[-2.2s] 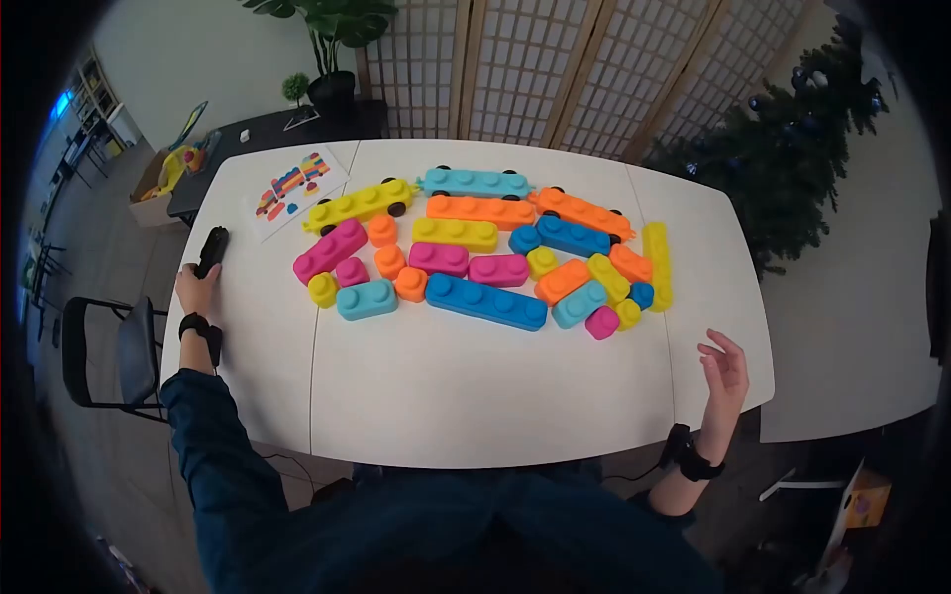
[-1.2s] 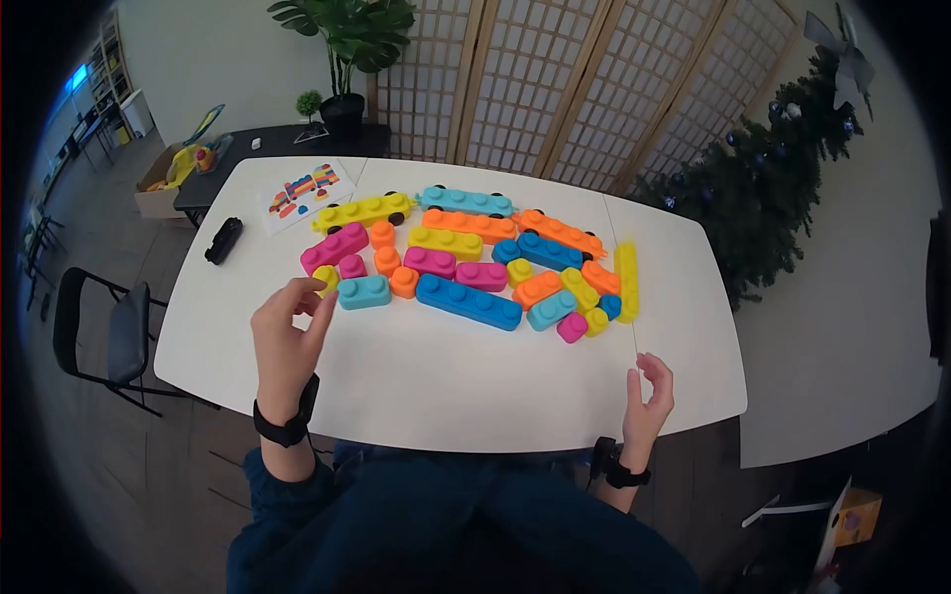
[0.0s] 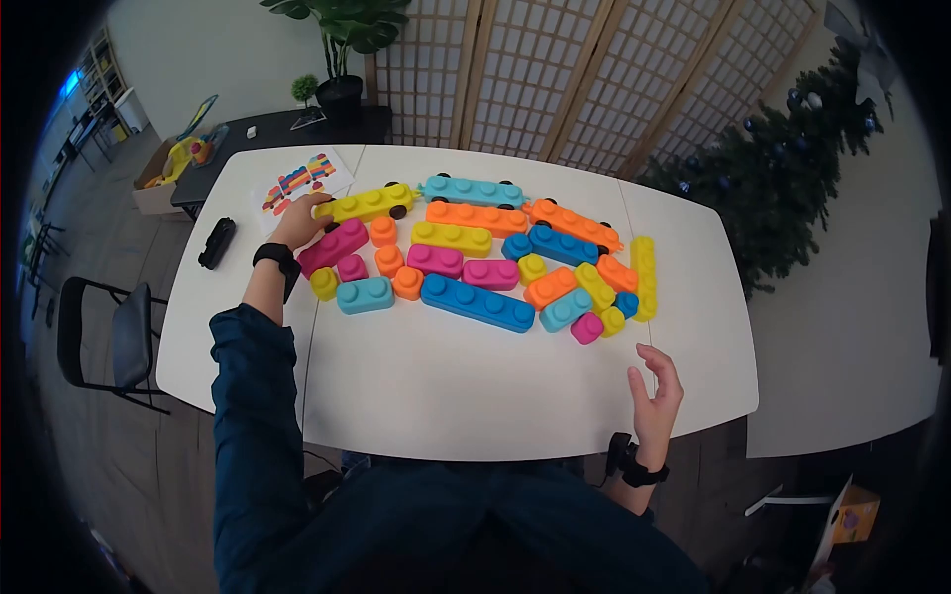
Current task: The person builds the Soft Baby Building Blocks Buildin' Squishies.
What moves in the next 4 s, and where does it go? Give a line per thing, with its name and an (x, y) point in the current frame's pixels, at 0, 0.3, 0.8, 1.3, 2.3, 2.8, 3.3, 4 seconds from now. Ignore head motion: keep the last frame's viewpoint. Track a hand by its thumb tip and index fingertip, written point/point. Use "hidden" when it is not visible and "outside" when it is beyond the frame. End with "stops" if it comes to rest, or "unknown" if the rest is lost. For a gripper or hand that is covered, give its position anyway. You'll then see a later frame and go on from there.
yellow wheeled train base: (366, 205) (366, 204) (348, 201) (475, 347) (485, 355) stops
pink one-stud block: (352, 267) (352, 267) (352, 267) (352, 267) (352, 267) (352, 267) (342, 256) (438, 348)
left hand: (329, 215)/(327, 192) (337, 216)/(335, 192) (324, 223)/(325, 192) (433, 362)/(444, 321) (439, 372)/(442, 334) (357, 300)/(361, 272) (334, 265)/(333, 241) (433, 359)/(441, 333)
right hand: (630, 365)/(641, 348) (625, 363)/(633, 347) (629, 369)/(633, 357) (566, 364)/(577, 335) (534, 365)/(537, 348) stops

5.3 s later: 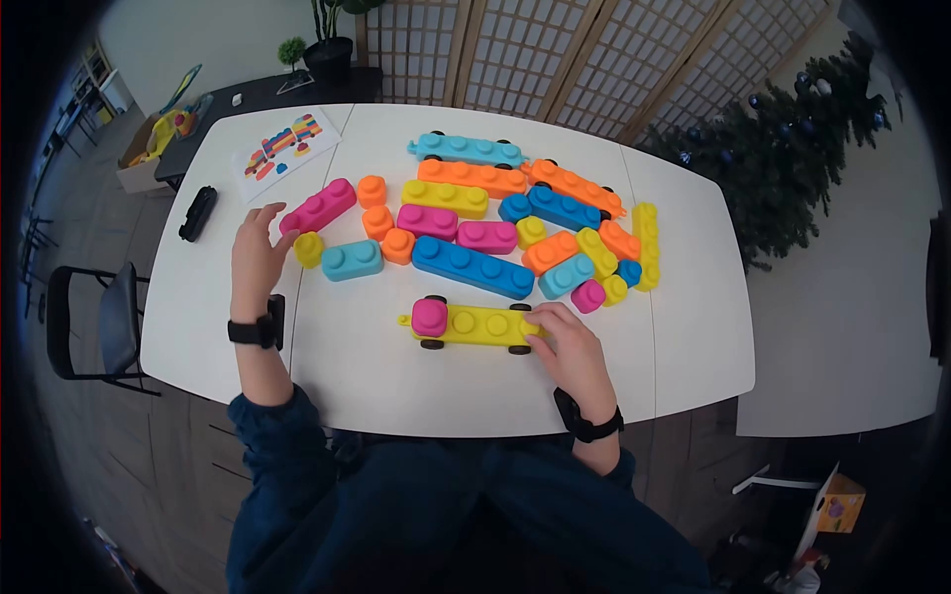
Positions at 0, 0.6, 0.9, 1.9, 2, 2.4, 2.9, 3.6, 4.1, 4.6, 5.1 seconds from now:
yellow wheeled train base: (477, 325) (484, 332) (484, 332) (478, 342) (478, 341) (476, 342) (478, 343) (468, 343) stops
pink three-stud block: (318, 208) (346, 208) (481, 307) (501, 321) (500, 321) (497, 323) (498, 322) (488, 323) stops
yellow one-stud block: (309, 249) (309, 249) (309, 249) (309, 249) (309, 249) (309, 249) (309, 249) (333, 238) (452, 316) stops
left hand: (290, 229)/(281, 203) (302, 227)/(297, 201) (421, 307)/(430, 275) (432, 331)/(437, 303) (432, 331)/(437, 303) (434, 331)/(437, 303) (407, 313)/(408, 272) (338, 253)/(327, 215) (448, 334)/(456, 292) (445, 338)/(454, 297) (443, 331)/(439, 286)
right hand: (530, 336)/(532, 316) (528, 333)/(537, 295) (519, 339)/(535, 280) (522, 338)/(521, 303) (521, 339)/(519, 305) (519, 339)/(520, 306) (534, 332)/(541, 305) (524, 332)/(529, 302) stops

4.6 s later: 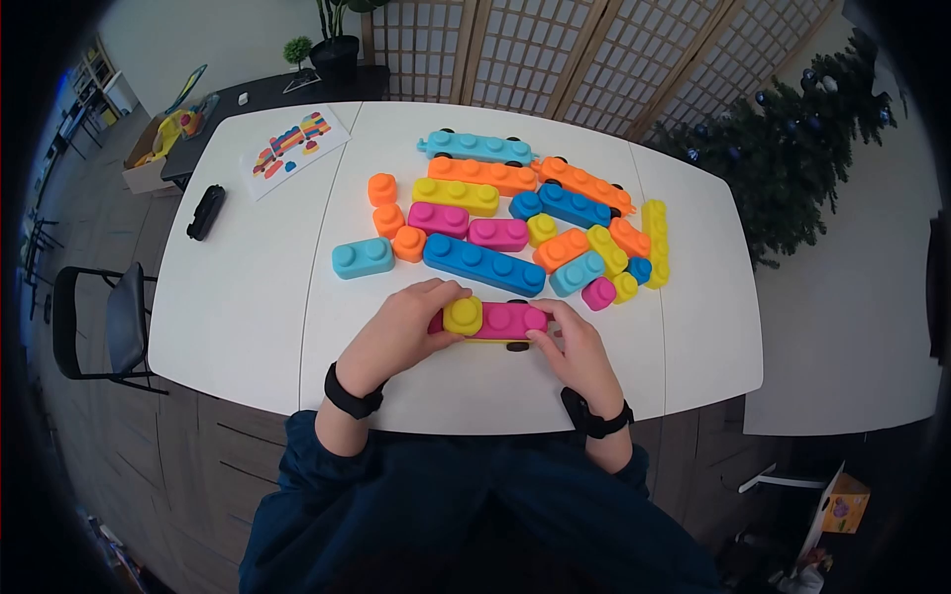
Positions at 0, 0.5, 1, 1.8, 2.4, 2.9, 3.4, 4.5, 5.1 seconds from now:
pink one-stud block: (437, 321) (433, 315) (423, 314) (428, 316) (433, 317) (433, 317) (428, 315) (417, 305) (410, 310)
pink three-stud block: (499, 319) (498, 320) (496, 319) (502, 336) (502, 336) (502, 336) (499, 339) (486, 338) (482, 337)
yellow one-stud block: (464, 316) (461, 314) (461, 312) (465, 313) (465, 313) (467, 315) (465, 314) (443, 312) (443, 312)
light blue two-stud block: (363, 258) (363, 258) (363, 257) (521, 299) (523, 317) (523, 316) (523, 317) (507, 318) (513, 318)
orange one-stud block: (388, 220) (388, 220) (388, 220) (388, 220) (388, 220) (388, 220) (388, 220) (471, 284) (485, 308)
left hand: (457, 336)/(467, 294) (455, 328)/(451, 284) (342, 272)/(343, 236) (477, 326)/(486, 270) (450, 329)/(461, 293) (451, 329)/(461, 293) (420, 281)/(419, 242) (457, 304)/(471, 261) (470, 327)/(484, 287)
right hand: (530, 329)/(535, 300) (529, 329)/(535, 302) (527, 329)/(534, 301) (533, 318)/(541, 274) (532, 334)/(534, 295) (532, 336)/(534, 297) (532, 336)/(536, 294) (521, 335)/(529, 292) (517, 335)/(523, 292)

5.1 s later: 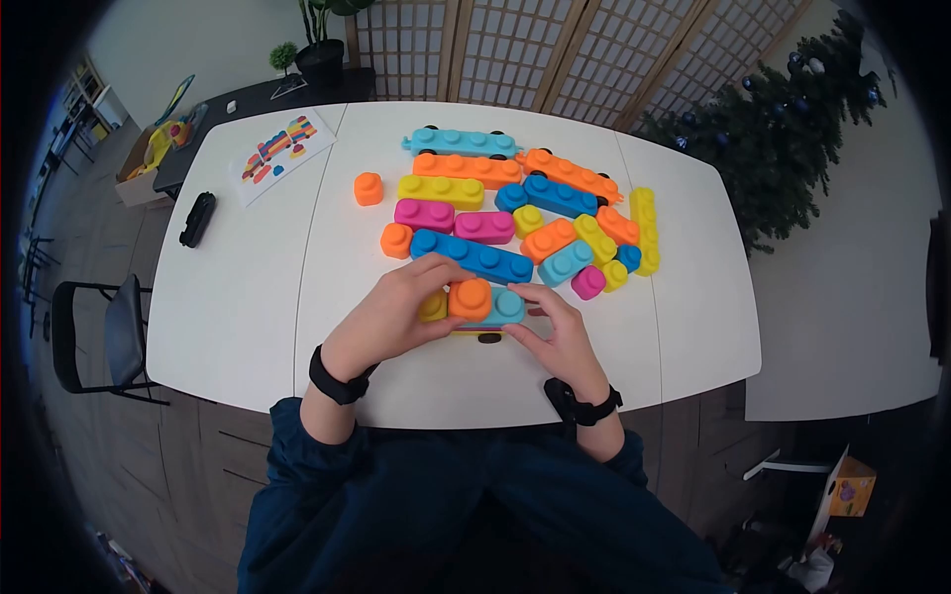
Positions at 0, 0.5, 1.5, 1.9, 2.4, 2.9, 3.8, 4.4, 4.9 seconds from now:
yellow wheeled train base: (455, 333) (443, 331) (454, 335) (454, 335) (454, 335) (449, 333) (338, 221) (358, 213) (352, 218)
pink one-stud block: (397, 305) (391, 309) hidden hidden hidden (404, 314) (286, 226) (313, 218) (303, 222)
pink three-stud block: (468, 328) (464, 327) hidden hidden hidden (469, 328) (341, 209) (362, 200) (358, 202)
yellow one-stud block: (431, 306) (427, 304) (428, 306) (429, 307) (429, 307) (428, 305) (296, 207) (324, 197) (322, 195)
light blue two-stud block: (498, 307) (496, 307) (497, 321) (497, 321) (497, 321) (486, 325) (344, 189) (367, 182) (367, 180)
orange one-stud block: (470, 298) (469, 299) (471, 303) (468, 301) (469, 299) (471, 298) (319, 174) (346, 165) (344, 162)
orange one-stud block: (369, 189) (369, 189) (506, 261) (520, 289) (511, 301) (513, 300) (352, 155) (375, 149) (374, 146)
left hand: (456, 319)/(468, 278) (381, 220)/(373, 163) (487, 283)/(516, 230) (457, 323)/(470, 263) (450, 324)/(463, 274) (416, 334)/(431, 286) (307, 237)/(297, 206) (336, 233)/(316, 182) (405, 300)/(396, 249)
right hand: (505, 326)/(510, 283) (506, 325)/(511, 284) (512, 291)/(522, 231) (527, 307)/(532, 257) (517, 324)/(514, 285) (507, 328)/(513, 279) (506, 330)/(509, 282) (554, 307)/(556, 254) (489, 147)/(488, 129)

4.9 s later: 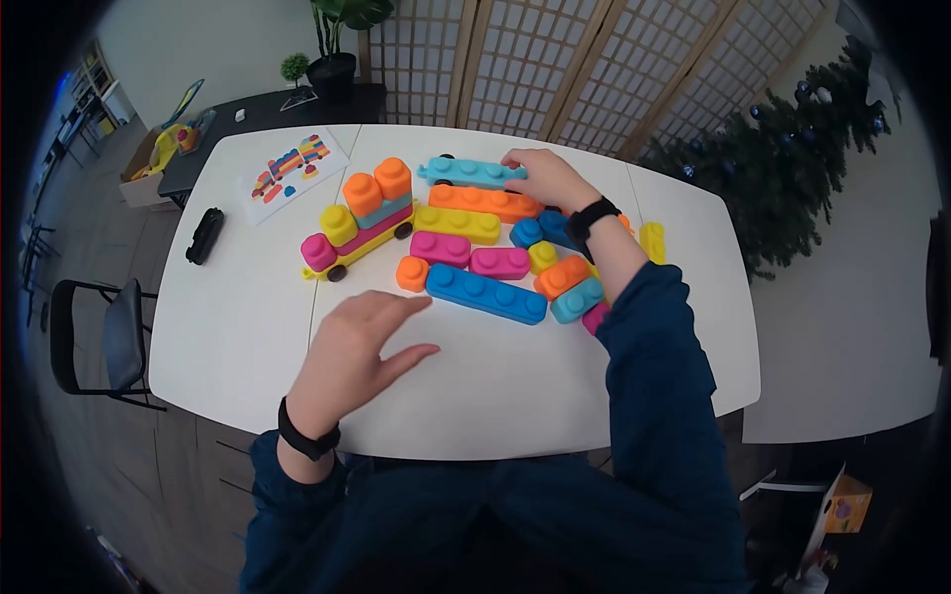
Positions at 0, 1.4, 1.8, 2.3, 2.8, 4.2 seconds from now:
light blue wheeled train base: (475, 174) (491, 351) (486, 351) (494, 346) (494, 344) (500, 338)
orange four-stud block: (484, 202) (484, 202) (484, 202) (484, 202) (484, 202) (524, 201)
left hand: (428, 344)/(420, 293) (451, 376)/(457, 327) (444, 372)/(448, 327) (447, 366)/(451, 321) (447, 366)/(451, 320) (451, 359)/(459, 311)
right hand: (507, 181)/(505, 161) (533, 367)/(528, 334) (525, 364)/(526, 337) (543, 356)/(549, 336) (548, 357)/(550, 331) (573, 219)/(584, 205)

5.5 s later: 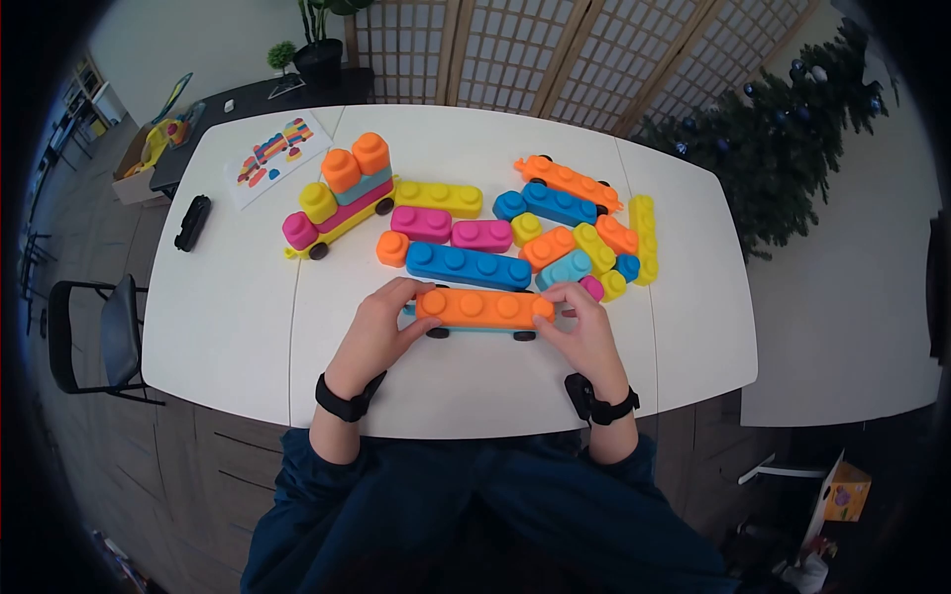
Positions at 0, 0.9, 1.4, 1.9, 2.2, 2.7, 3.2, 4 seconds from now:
dark blue one-stud block: (510, 205) (510, 205) (510, 205) (510, 189) (510, 179) (427, 304) stops
left hand: (435, 318)/(429, 284) (437, 322)/(426, 289) (455, 259)/(452, 235) (512, 204)/(513, 185) (506, 173)/(513, 158) (421, 313)/(435, 283) (421, 318)/(433, 284) (433, 318)/(427, 279)

